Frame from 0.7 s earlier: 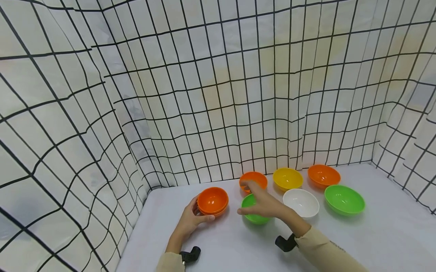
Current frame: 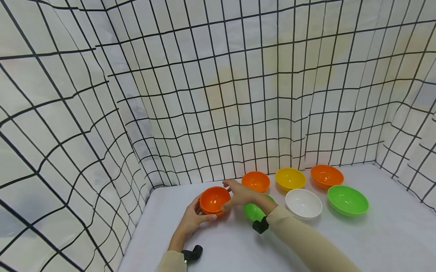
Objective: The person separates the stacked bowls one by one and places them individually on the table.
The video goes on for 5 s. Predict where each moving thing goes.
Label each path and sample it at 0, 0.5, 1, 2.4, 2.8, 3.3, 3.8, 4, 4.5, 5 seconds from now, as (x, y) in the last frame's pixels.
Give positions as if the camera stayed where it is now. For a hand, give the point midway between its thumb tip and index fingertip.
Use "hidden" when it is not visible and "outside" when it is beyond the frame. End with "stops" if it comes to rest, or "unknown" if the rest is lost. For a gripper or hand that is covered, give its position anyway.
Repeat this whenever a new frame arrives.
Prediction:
small orange bowl: (215, 199) (214, 200) (214, 200) (214, 199) (216, 194) (223, 191) (228, 195) (229, 197) (229, 201) (227, 208)
small orange bowl: (215, 206) (215, 206) (215, 206) (215, 206) (215, 206) (215, 206) (212, 203) (211, 200) (213, 195) (215, 189)
left hand: (203, 202) (203, 202) (203, 202) (204, 202) (203, 202) (204, 201) (203, 201) (202, 201) (200, 196) (200, 191)
right hand: (213, 195) (210, 198) (209, 199) (209, 198) (211, 192) (218, 190) (223, 194) (223, 196) (224, 199) (222, 205)

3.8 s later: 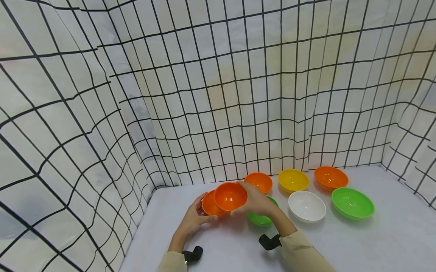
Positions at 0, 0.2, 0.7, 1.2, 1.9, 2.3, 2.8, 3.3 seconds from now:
small orange bowl: (230, 196) (231, 198) (231, 203) (229, 209) (226, 213) (224, 214) (221, 214) hidden
small orange bowl: (214, 204) (213, 201) (214, 196) (217, 191) (219, 189) (220, 189) (221, 188) hidden
left hand: (204, 202) (203, 202) (202, 197) (202, 192) stops
right hand: (225, 196) (225, 197) (226, 201) (224, 206) (220, 211) (218, 212) (215, 213) unknown

